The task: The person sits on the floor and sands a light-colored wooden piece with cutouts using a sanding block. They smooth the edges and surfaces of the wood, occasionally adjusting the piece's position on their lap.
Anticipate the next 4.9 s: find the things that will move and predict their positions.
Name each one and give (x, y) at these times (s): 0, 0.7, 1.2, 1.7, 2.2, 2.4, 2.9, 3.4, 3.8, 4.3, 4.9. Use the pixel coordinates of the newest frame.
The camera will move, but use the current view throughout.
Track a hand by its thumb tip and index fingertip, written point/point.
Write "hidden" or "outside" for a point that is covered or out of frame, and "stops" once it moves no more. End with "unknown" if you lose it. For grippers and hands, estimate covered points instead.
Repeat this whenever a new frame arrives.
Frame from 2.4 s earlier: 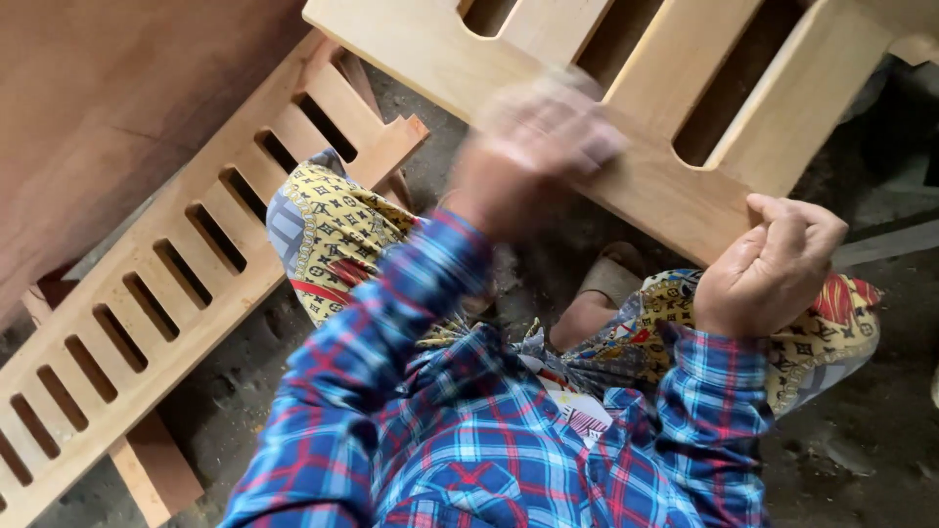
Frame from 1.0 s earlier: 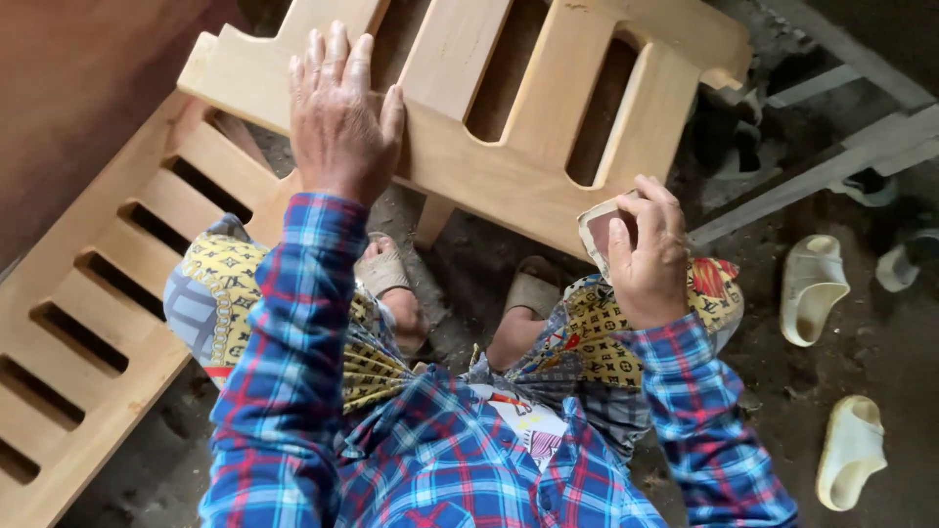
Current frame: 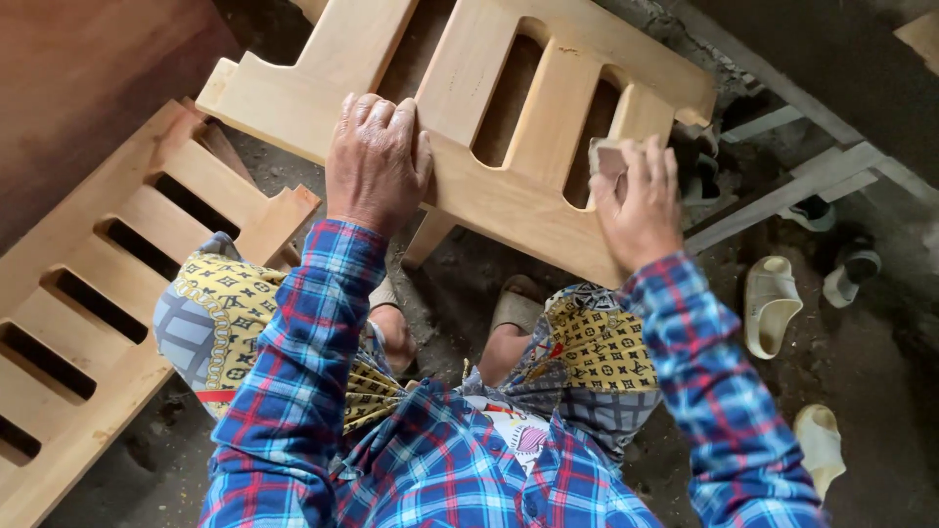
short wooden panel with three slots: (503, 103) (513, 121) (510, 121) (504, 114) (502, 119) (503, 122) (505, 121) (505, 117) (508, 119) (511, 113) (513, 110)
folded brown sandpaper: (613, 164) (635, 161) (629, 212) (623, 145) (635, 198) (649, 203) (682, 159) (636, 108) (636, 197) (654, 94) (626, 211)
left hand: (423, 131)/(410, 130) (458, 199)/(433, 154) (452, 192)/(431, 150) (447, 184)/(429, 148) (443, 191)/(426, 151) (444, 189)/(429, 151) (448, 186)/(434, 149) (447, 188)/(433, 150) (446, 190)/(435, 152) (452, 187)/(438, 149) (455, 189)/(440, 149)
right hand: (599, 173)/(626, 144) (629, 189)/(632, 149) (619, 231)/(619, 194) (619, 128)/(626, 98) (619, 251)/(639, 172) (637, 232)/(650, 192) (693, 185)/(690, 168) (636, 128)/(640, 121) (631, 209)/(632, 193) (654, 118)/(655, 103) (630, 227)/(626, 214)

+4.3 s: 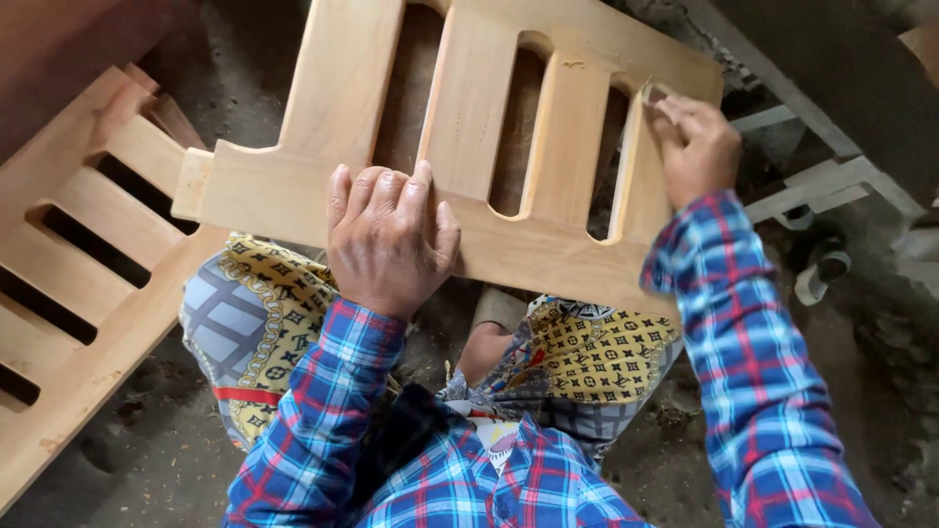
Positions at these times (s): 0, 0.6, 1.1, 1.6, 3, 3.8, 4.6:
short wooden panel with three slots: (508, 128) (509, 123) (505, 133) (508, 127) (501, 133) (490, 135) (489, 136)
folded brown sandpaper: (654, 100) (621, 227) (645, 145) (612, 179) (621, 209) (552, 135) (550, 130)
right hand: (653, 125)/(656, 110) (624, 244)/(621, 231) (636, 167)/(638, 154) (620, 201)/(617, 191) (620, 222)/(618, 209) (565, 156)/(551, 138) (558, 161)/(550, 139)

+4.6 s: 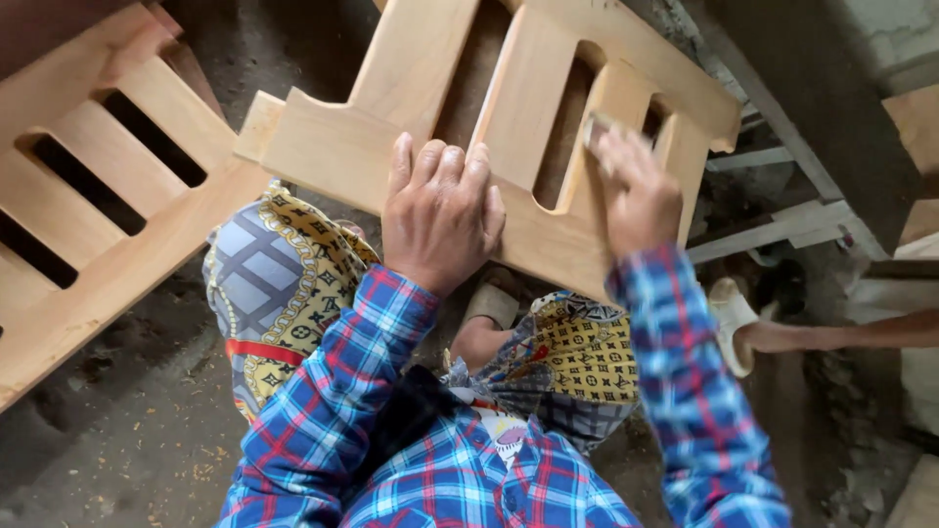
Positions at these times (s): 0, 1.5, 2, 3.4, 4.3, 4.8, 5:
short wooden panel with three slots: (558, 125) (562, 131) (597, 143) (591, 134) (593, 134) (596, 130) (590, 135)
folded brown sandpaper: (599, 132) (606, 80) (565, 253) (529, 179) (534, 166) (540, 139) (524, 189)
left hand: (490, 195)/(481, 150) (493, 196)/(488, 147) (583, 266)/(592, 247) (535, 207)/(560, 182) (538, 195)/(560, 175) (551, 160)/(567, 132) (532, 219)/(551, 187)
right hand: (601, 162)/(597, 141) (616, 100)/(611, 90) (582, 246)/(581, 221) (537, 285)/(562, 209) (549, 285)/(565, 212) (556, 285)/(567, 210) (565, 283)/(563, 213)

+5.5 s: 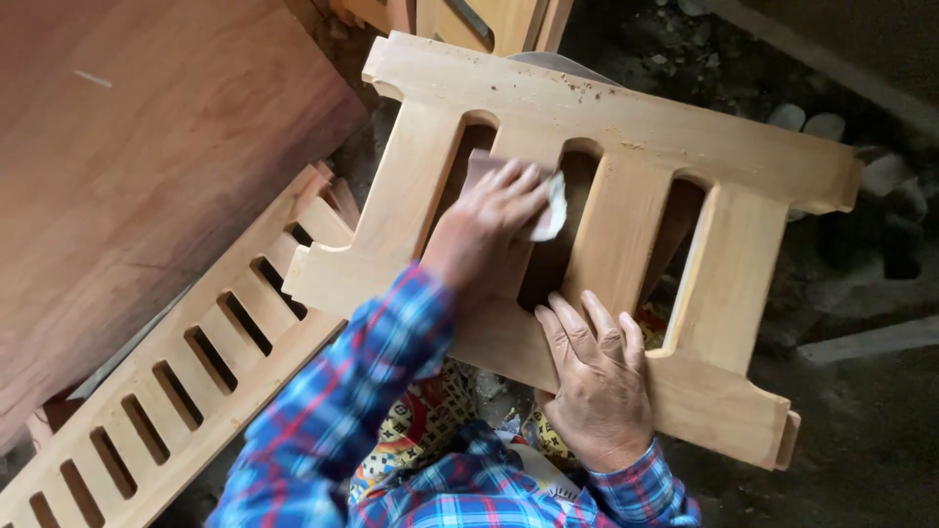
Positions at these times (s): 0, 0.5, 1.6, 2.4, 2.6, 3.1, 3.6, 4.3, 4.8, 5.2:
short wooden panel with three slots: (560, 226) (560, 224) (564, 223) (569, 220) (560, 224) (575, 254) (571, 253) (574, 249) (572, 248) (566, 254)
folded brown sandpaper: (519, 194) (528, 187) (502, 250) (508, 260) (451, 288) (405, 295) (448, 162) (434, 217) (411, 297) (442, 177)
left hand: (526, 218)/(552, 185) (548, 218)/(557, 191) (508, 273)/(531, 238) (516, 279)/(535, 251) (438, 311)/(462, 286) (413, 317)/(432, 290) (460, 189)/(474, 170) (444, 243)/(459, 219) (411, 322)/(435, 287) (459, 205)/(468, 183)
right hand: (552, 385)/(540, 309) (544, 390)/(542, 308) (556, 387)/(541, 311) (550, 381)/(543, 308) (569, 373)/(541, 311) (609, 419)/(572, 342) (607, 407)/(565, 342) (591, 398)/(566, 335) stops

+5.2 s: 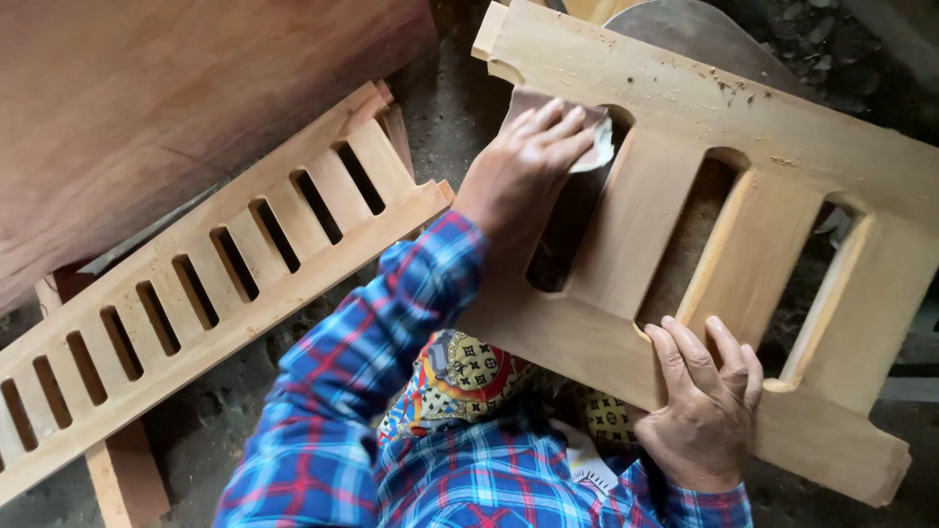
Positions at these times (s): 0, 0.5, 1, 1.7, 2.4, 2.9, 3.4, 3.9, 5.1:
folded brown sandpaper: (565, 128) (489, 264) (538, 134) (566, 125) (465, 299) (552, 121) (515, 282) (551, 121) (513, 255)
left hand: (576, 164)/(592, 141) (482, 291)/(516, 264) (546, 163)/(567, 139) (573, 162)/(592, 126) (476, 317)/(499, 295) (566, 145)/(572, 135) (513, 303)/(543, 285) (564, 148)/(583, 116) (524, 281)/(542, 262)
right hand: (666, 393)/(653, 326) (662, 394)/(655, 326) (662, 403)/(654, 330) (660, 402)/(653, 331) (641, 396)/(650, 330) (633, 393)/(651, 335) (656, 396)/(654, 331) (649, 398)/(656, 335) (656, 393)/(653, 330)

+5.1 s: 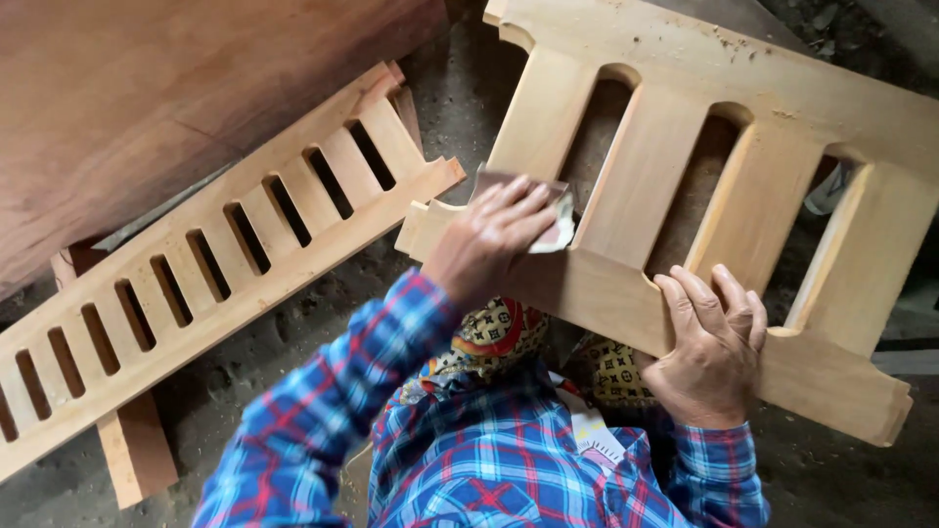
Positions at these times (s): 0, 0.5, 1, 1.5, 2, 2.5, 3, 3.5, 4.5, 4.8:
folded brown sandpaper: (528, 207) (554, 153) (552, 77) (488, 211) (545, 64) (548, 252) (660, 121) (649, 185) (686, 112) (604, 256)
left hand: (538, 231)/(555, 213) (562, 181)/(583, 148) (552, 105)/(580, 95) (484, 236)/(512, 204) (535, 99)/(566, 61) (555, 279)/(585, 249) (666, 158)/(692, 123) (642, 201)/(683, 185) (686, 155)/(711, 120) (607, 286)/(645, 257)

